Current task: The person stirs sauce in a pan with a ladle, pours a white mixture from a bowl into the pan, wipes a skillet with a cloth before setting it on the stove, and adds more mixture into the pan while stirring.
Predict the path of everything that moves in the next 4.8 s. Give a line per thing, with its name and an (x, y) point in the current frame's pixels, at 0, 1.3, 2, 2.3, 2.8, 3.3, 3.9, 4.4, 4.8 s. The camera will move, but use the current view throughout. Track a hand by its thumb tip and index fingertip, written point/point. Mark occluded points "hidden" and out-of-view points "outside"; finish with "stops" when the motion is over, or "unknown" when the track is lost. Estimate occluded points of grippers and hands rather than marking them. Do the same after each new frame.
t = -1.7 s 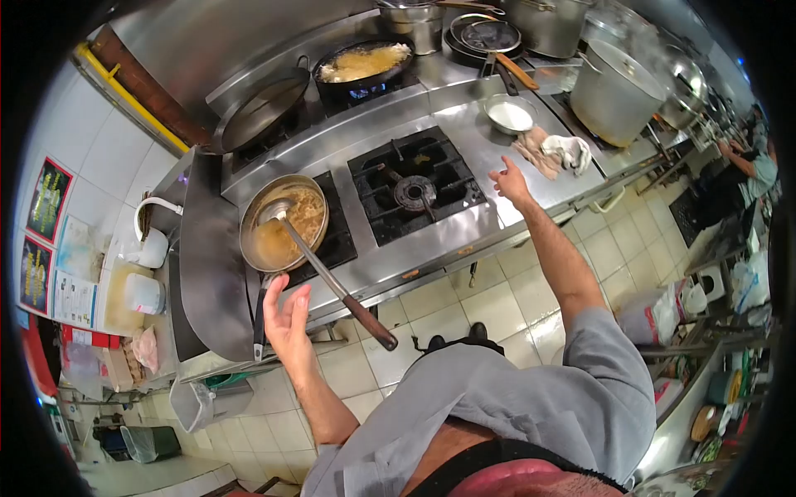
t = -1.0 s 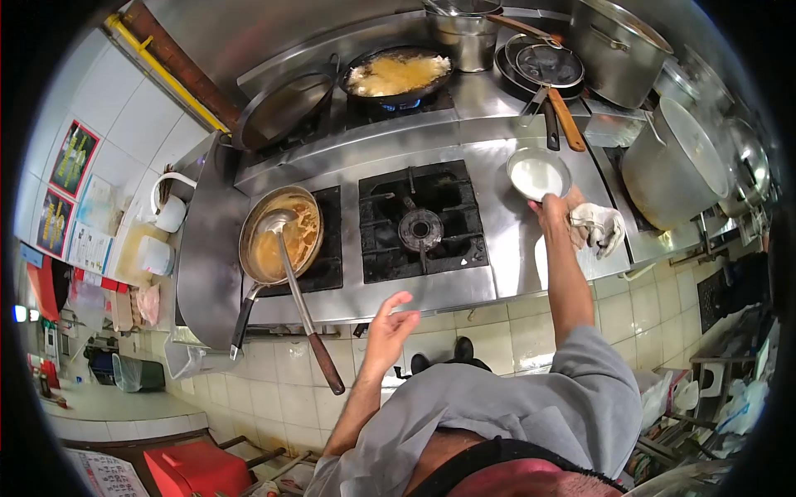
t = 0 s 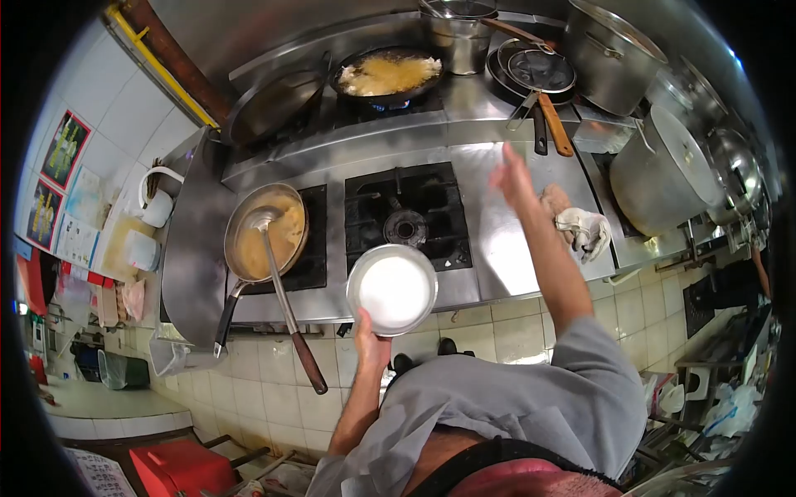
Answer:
metal bowl of white mixture: (392, 290) (356, 295) stops
wire mesh skimmer: (540, 72) (427, 43) (389, 49) (382, 54) (367, 52) (357, 65) (355, 56) (350, 59) (355, 46)
left hand: (361, 306)/(376, 294) (345, 308)/(348, 299) stops
right hand: (507, 141)/(499, 149) (453, 94)/(450, 94) (448, 115)/(444, 104) (438, 119)/(436, 116) (423, 121)/(419, 115) (413, 128)/(408, 121) (404, 123)/(401, 122) (407, 110)/(405, 113) (404, 106)/(401, 107)

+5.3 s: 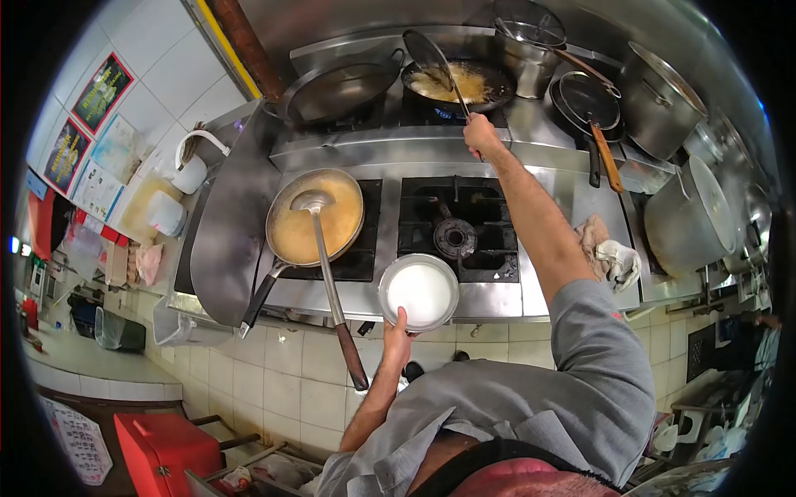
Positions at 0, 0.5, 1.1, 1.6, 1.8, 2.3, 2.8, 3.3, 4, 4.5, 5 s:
metal bowl of white mixture: (418, 292) (418, 292) (418, 292) (418, 292) (418, 298) (420, 305) (382, 326) (225, 379) (152, 287) (165, 223) (180, 278)
long metal ladle with wooden handle: (328, 278) (328, 278) (328, 278) (328, 278) (328, 278) (328, 278) (328, 278) (328, 278) (303, 289) (298, 285) (248, 280)
wire mesh skimmer: (429, 61) (443, 56) (432, 65) (438, 58) (436, 56) (511, 79) (588, 104) stops
left hand: (402, 306)/(395, 298) (404, 307)/(396, 298) (405, 307)/(396, 298) (405, 309)/(395, 298) (404, 313)/(395, 303) (403, 322)/(399, 312) (350, 355)/(355, 337) (207, 401)/(215, 385) (139, 302)/(149, 294) (152, 238)/(165, 234) (169, 287)/(175, 284)
right hand: (468, 126)/(466, 124) (488, 125)/(485, 126) (487, 136)/(485, 137) (490, 133)/(488, 136) (495, 128)/(492, 132) (538, 161)/(537, 162) (580, 145)/(573, 148) (444, 219)/(461, 198) (283, 324)/(308, 303) (287, 339)/(303, 305) (230, 339)/(255, 318)

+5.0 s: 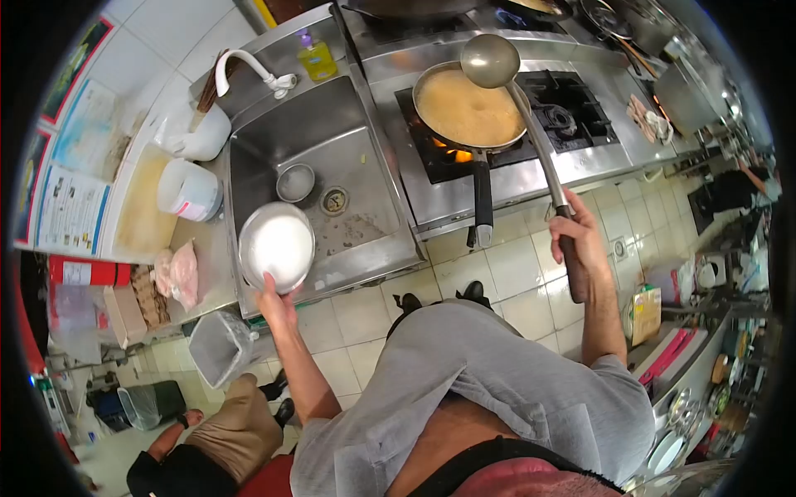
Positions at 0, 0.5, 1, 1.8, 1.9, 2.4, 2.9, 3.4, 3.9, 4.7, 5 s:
metal bowl of white mixture: (276, 247) (301, 274) (301, 268) (311, 264) stops
long metal ladle with wooden handle: (537, 143) (540, 181) (560, 186) (539, 133) (537, 133) (520, 128) (556, 161) (549, 146) (451, 101) (527, 144) (543, 154)
left hand: (265, 269)/(265, 264) (295, 293)/(288, 287) (307, 296)/(269, 269) (335, 281)/(311, 256) (337, 280)/(313, 256) (336, 277)/(320, 261) (333, 273)/(328, 266) (335, 278)/(313, 256) (335, 270)/(322, 262) (337, 269)/(324, 258) (331, 272)/(323, 258)
right hand: (554, 220)/(556, 186) (599, 214)/(563, 208) (605, 211)/(576, 207) (568, 136)/(565, 153) (568, 134)/(560, 150) (555, 132)/(538, 142) (597, 182)/(574, 180) (577, 164)/(571, 178) (477, 156)/(461, 124) (549, 207)/(544, 167) (564, 218)/(561, 181)

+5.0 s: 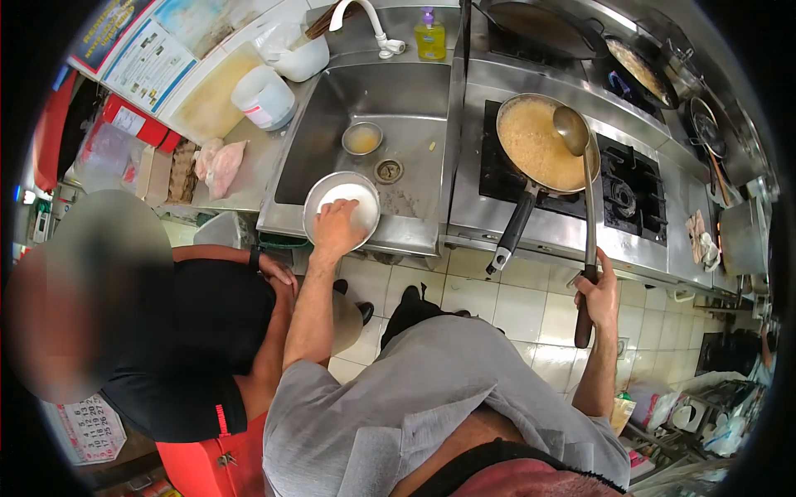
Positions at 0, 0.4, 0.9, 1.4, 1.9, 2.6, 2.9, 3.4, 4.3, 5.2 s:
metal bowl of white mixture: (342, 210) (326, 208) (326, 208) (326, 208) (326, 208) (326, 208) (341, 212) (379, 125) (386, 83) (381, 81)
long metal ladle with wooden handle: (590, 214) (566, 207) (549, 173) (547, 169) (548, 172) (561, 198) (562, 209) (539, 192) (540, 179) (545, 196)
left hand: (354, 224)/(353, 208) (385, 104)/(379, 100) (407, 37)/(399, 51) (400, 37)/(402, 42) (398, 38)/(402, 43) (379, 136)/(387, 126) (345, 181)/(352, 170) (359, 113)/(370, 100) (367, 82)/(372, 74) (362, 80)/(367, 71)
right hand: (580, 279)/(594, 246) (567, 251)/(572, 235) (541, 241)/(555, 228) (536, 236)/(551, 229) (537, 241)/(552, 231) (559, 251)/(568, 238) (573, 240)/(572, 236) (547, 230)/(548, 225) (520, 217)/(535, 212) (542, 228)/(547, 225)

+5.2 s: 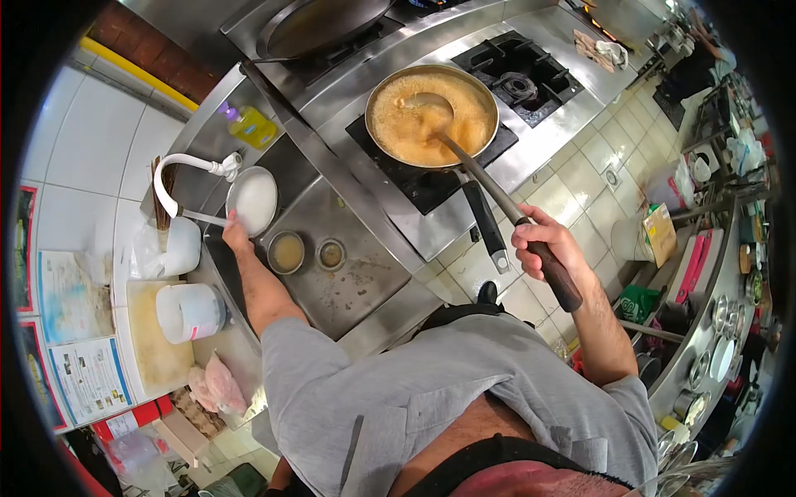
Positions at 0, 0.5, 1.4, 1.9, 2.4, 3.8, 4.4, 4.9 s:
metal bowl of white mixture: (251, 201) (247, 204) (294, 89) (329, 85) (336, 87) (346, 77) stops
long metal ladle with wooden handle: (494, 189) (508, 186) (534, 195) (512, 190) (510, 202) (528, 194) (513, 204) (523, 201)
left hand: (237, 217)/(234, 205) (230, 222)/(227, 209) (253, 101)/(261, 86) (288, 85)/(295, 71) (294, 84)/(298, 69) (306, 72)/(306, 56) (313, 69)/(310, 52) (313, 65)/(312, 48)
right hand: (521, 226)/(515, 207) (537, 211)/(524, 197) (550, 214)/(539, 202) (524, 239)/(521, 207) (508, 254)/(512, 215) (550, 216)/(537, 196) (517, 252)/(518, 216) (544, 232)/(536, 209)

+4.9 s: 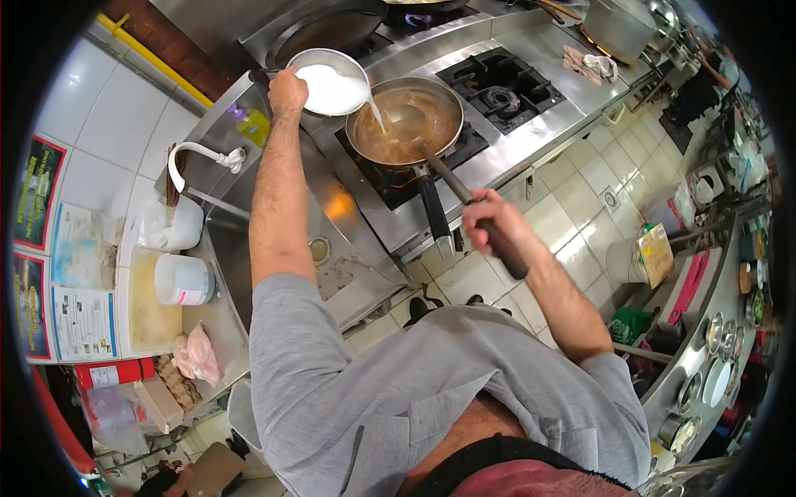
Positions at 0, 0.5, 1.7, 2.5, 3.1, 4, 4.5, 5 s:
metal bowl of white mixture: (327, 82) (328, 79) (254, 91) (243, 182) (230, 187) (230, 207) (260, 251) (321, 293)
long metal ladle with wooden handle: (453, 183) (450, 177) (463, 160) (418, 180) (419, 183) (448, 180) (445, 179) (484, 179)
left hand: (295, 76)/(297, 62) (297, 75)/(298, 57) (228, 114)/(225, 97) (225, 200)/(221, 189) (214, 206)/(211, 201) (217, 229)/(213, 222) (248, 274)/(238, 262) (307, 314)/(296, 302)
right hand: (469, 209)/(471, 193) (465, 217)/(469, 193) (509, 221)/(498, 178) (454, 232)/(448, 205) (429, 233)/(436, 208) (477, 246)/(475, 208) (465, 218)/(460, 200) (532, 243)/(516, 198)

